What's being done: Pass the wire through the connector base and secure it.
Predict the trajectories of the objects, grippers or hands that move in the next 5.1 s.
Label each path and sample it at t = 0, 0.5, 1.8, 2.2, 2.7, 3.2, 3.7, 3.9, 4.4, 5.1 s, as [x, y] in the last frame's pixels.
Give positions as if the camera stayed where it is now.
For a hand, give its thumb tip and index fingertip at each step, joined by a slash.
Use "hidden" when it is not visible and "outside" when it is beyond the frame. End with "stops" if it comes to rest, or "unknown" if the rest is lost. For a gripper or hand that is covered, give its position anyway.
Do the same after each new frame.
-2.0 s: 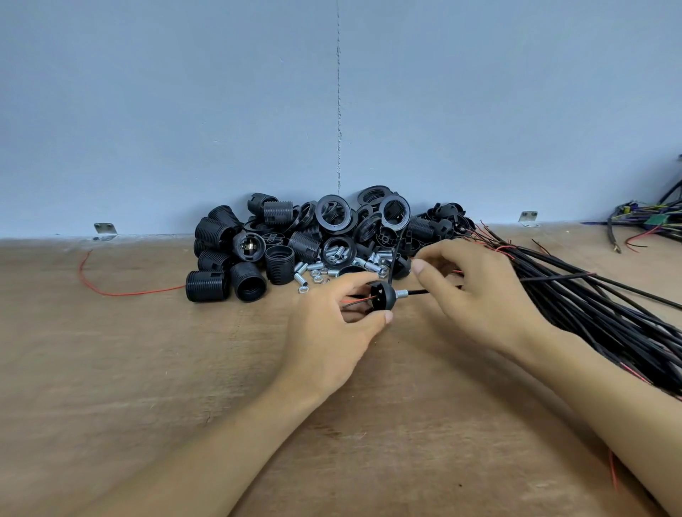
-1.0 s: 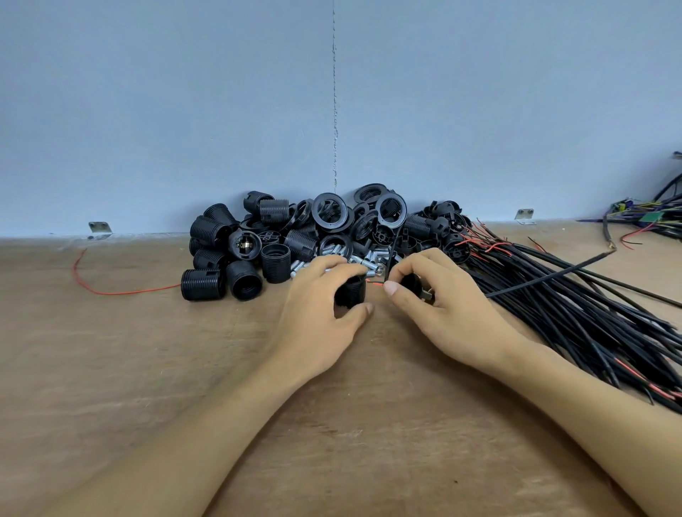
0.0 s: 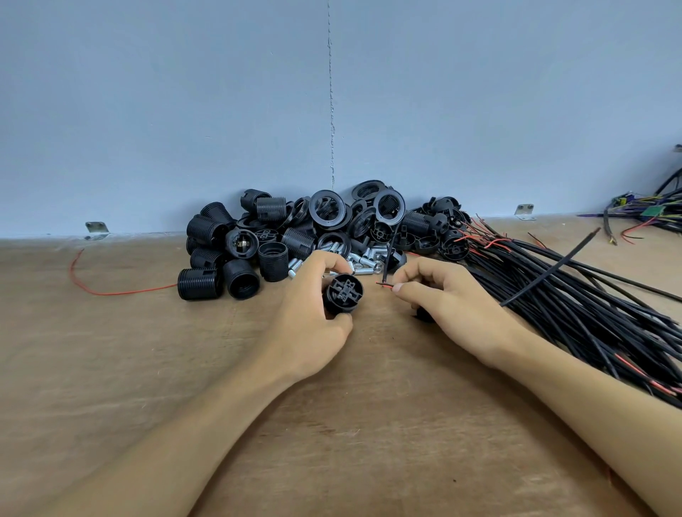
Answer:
black threaded socket housing: [342, 294] [350, 302] [356, 305] [358, 307] [361, 305] [362, 306] [360, 303] [359, 303] [363, 307] [348, 297]
black base cap with metal stem: [425, 307] [421, 303] [427, 292] [426, 294] [427, 291] [425, 294] [428, 301] [428, 297] [425, 297] [424, 314]
black cable with red and black wires: [514, 297] [509, 301] [514, 297] [516, 299] [517, 303] [516, 305] [517, 305] [517, 304] [516, 307] [525, 307]
left hand: [341, 316]/[353, 275] [352, 319]/[357, 286] [356, 323]/[375, 285] [365, 322]/[382, 281] [371, 324]/[382, 280] [371, 324]/[383, 281] [372, 322]/[378, 281] [372, 321]/[379, 280] [374, 323]/[385, 282] [353, 319]/[365, 275]
right hand: [392, 286]/[393, 295] [378, 295]/[387, 302] [383, 296]/[392, 302] [385, 294]/[390, 299] [388, 290]/[392, 300] [388, 295]/[394, 304] [385, 287]/[391, 292] [385, 287]/[391, 296] [386, 291]/[398, 305] [388, 296]/[390, 294]

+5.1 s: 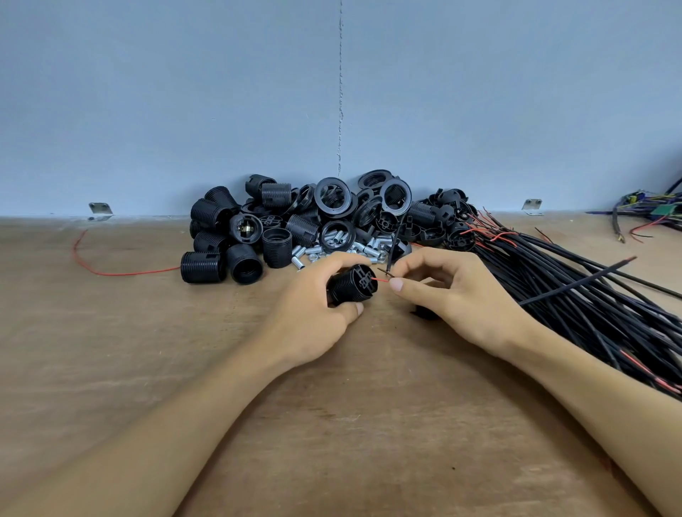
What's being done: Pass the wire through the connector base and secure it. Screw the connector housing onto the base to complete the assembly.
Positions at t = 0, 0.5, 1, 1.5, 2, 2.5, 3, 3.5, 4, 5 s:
black threaded socket housing: [352, 285] [353, 282] [357, 282] [358, 283] [358, 287] [357, 295] [360, 298] [358, 293] [358, 293] [354, 279]
black base cap with metal stem: [427, 304] [424, 311] [419, 314] [420, 314] [417, 314] [425, 300] [424, 301] [422, 300] stops
black cable with red and black wires: [531, 300] [528, 305] [531, 308] [530, 307] [530, 309] [527, 314] [527, 317] [530, 318] [533, 321] [574, 297]
left hand: [355, 307]/[369, 264] [359, 304]/[377, 256] [361, 304]/[378, 256] [359, 301]/[374, 254] [360, 302]/[378, 256] [366, 311]/[383, 266] [369, 311]/[389, 271] [366, 307]/[371, 272] [368, 308]/[370, 271] [365, 293]/[350, 257]
right hand: [392, 285]/[394, 283] [383, 286]/[393, 294] [386, 290]/[398, 300] [386, 289]/[397, 299] [384, 294]/[396, 302] [387, 292]/[395, 300] [386, 294]/[395, 304] [383, 295]/[387, 299] [390, 293]/[389, 299] [400, 310]/[402, 266]

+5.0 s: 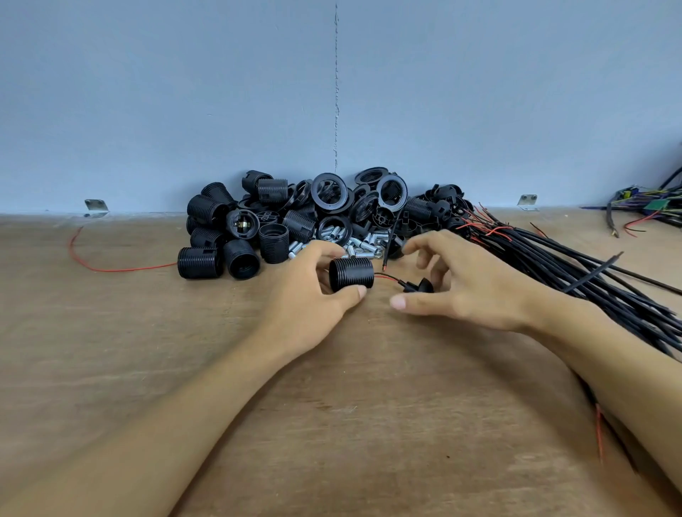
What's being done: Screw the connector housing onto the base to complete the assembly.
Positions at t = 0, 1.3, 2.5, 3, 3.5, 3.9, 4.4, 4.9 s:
black base cap with metal stem: [420, 288] [398, 282] [388, 280] [392, 280] [387, 286] [390, 285] [390, 286] [389, 280]
black cable with red and black wires: [568, 289] [534, 291] [514, 297] [518, 293] [519, 293] [520, 292] [520, 294] [520, 298]
left hand: [362, 287]/[347, 252] [362, 271]/[357, 257] [360, 250]/[354, 263] [371, 275]/[356, 258] [374, 301]/[364, 264] [371, 297]/[368, 265] [369, 300]/[368, 270] [358, 282]/[362, 265]
right hand: [397, 303]/[399, 261] [382, 304]/[368, 268] [372, 295]/[383, 269] [375, 300]/[385, 265] [376, 312]/[378, 270] [381, 309]/[384, 277] [380, 308]/[384, 279] [382, 302]/[368, 265]

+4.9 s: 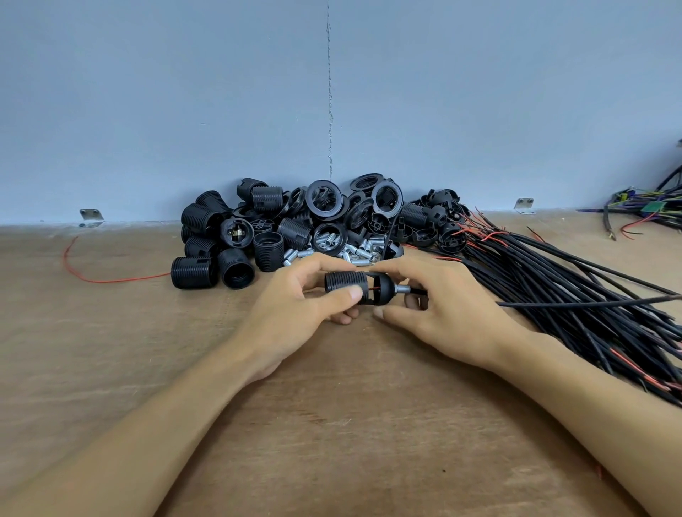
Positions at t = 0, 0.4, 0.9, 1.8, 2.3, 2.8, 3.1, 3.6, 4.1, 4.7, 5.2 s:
black threaded socket housing: [346, 287] [348, 292] [350, 294] [351, 291] [351, 289] [358, 282] [365, 283] [361, 283] [355, 284] [359, 284] [361, 292]
black cable with red and black wires: [516, 305] [517, 296] [518, 306] [505, 314] [503, 318] [511, 307] [517, 294] [504, 291] [515, 292] [529, 293] [518, 293]
black plastic shade ring: [328, 238] [328, 238] [328, 238] [328, 238] [328, 238] [328, 238] [328, 238] [328, 238] [325, 239] [333, 228] [347, 247]
left hand: [353, 291]/[356, 273] [352, 262]/[363, 288] [353, 267]/[361, 287] [348, 261]/[355, 281] [350, 261]/[361, 272] [373, 277]/[374, 266] [370, 299]/[366, 261] [374, 294]/[363, 273] [370, 293]/[355, 288] [369, 296]/[357, 265] [337, 245]/[356, 256]
right hand: [377, 310]/[363, 272] [378, 305]/[369, 284] [376, 308]/[356, 292] [362, 313]/[355, 303] [358, 309]/[347, 280] [376, 303]/[364, 269] [404, 296]/[380, 269] [379, 248]/[366, 249] [344, 249]/[325, 240] [349, 253]/[335, 237] [364, 272]/[348, 259]

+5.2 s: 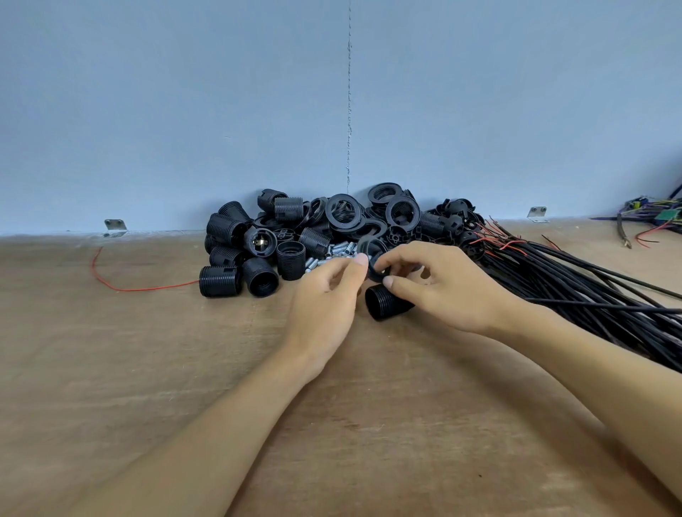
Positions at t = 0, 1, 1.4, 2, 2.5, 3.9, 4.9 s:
black threaded socket housing: [386, 301] [401, 291] [420, 267] [402, 291] [397, 285] [406, 285] [403, 282]
black base cap with metal stem: [408, 296] [424, 293] [442, 275] [429, 293] stops
black cable with red and black wires: [543, 302] [456, 303] [470, 290] [465, 304] [463, 303] hidden [550, 367]
black plastic shade ring: [372, 257] [376, 278] [377, 287] [377, 287] [378, 282] [391, 278] [384, 273]
left hand: [363, 255]/[381, 266] [382, 281]/[385, 290] [393, 288]/[386, 299] [384, 276]/[376, 298] [376, 268]/[373, 245] [377, 301]/[400, 261] [381, 291]/[385, 259]
right hand: [388, 281]/[372, 269] [413, 304]/[402, 272] [427, 283]/[426, 254] [418, 306]/[406, 275] [415, 298]/[405, 272] [424, 281]/[404, 287] [422, 279]/[399, 282]

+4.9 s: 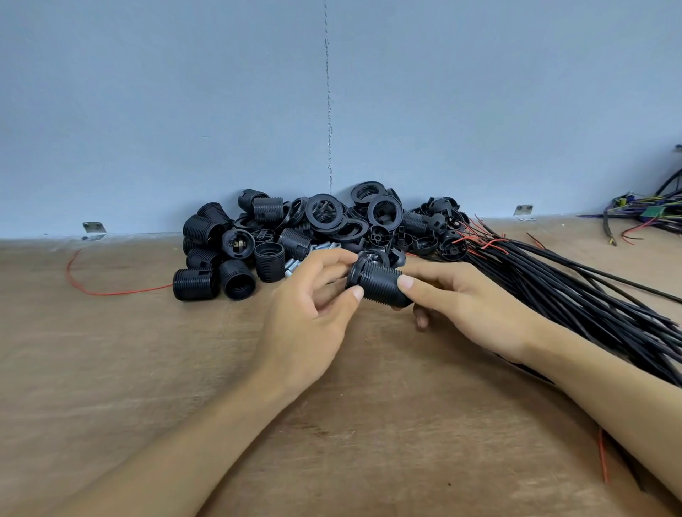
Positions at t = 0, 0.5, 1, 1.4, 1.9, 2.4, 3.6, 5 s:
black cable with red and black wires: [524, 369] [522, 369] [520, 369] [519, 369] [518, 370] [515, 370] hidden [444, 304]
black plastic shade ring: [358, 274] [359, 275] [361, 277] [364, 274] [361, 272] [358, 275] [358, 285] [367, 286]
left hand: [356, 292]/[359, 259] [356, 292]/[359, 267] [360, 299]/[356, 284] [366, 275]/[351, 292] [353, 286]/[367, 254] [370, 294]/[368, 244] [351, 278]/[349, 261] [360, 279]/[360, 248]
right hand: [398, 280]/[375, 283] [395, 284]/[383, 283] [396, 277]/[379, 280] [396, 271]/[377, 280] [398, 270]/[381, 283] [394, 273]/[378, 286] [397, 289]/[385, 268] [391, 303]/[399, 291]

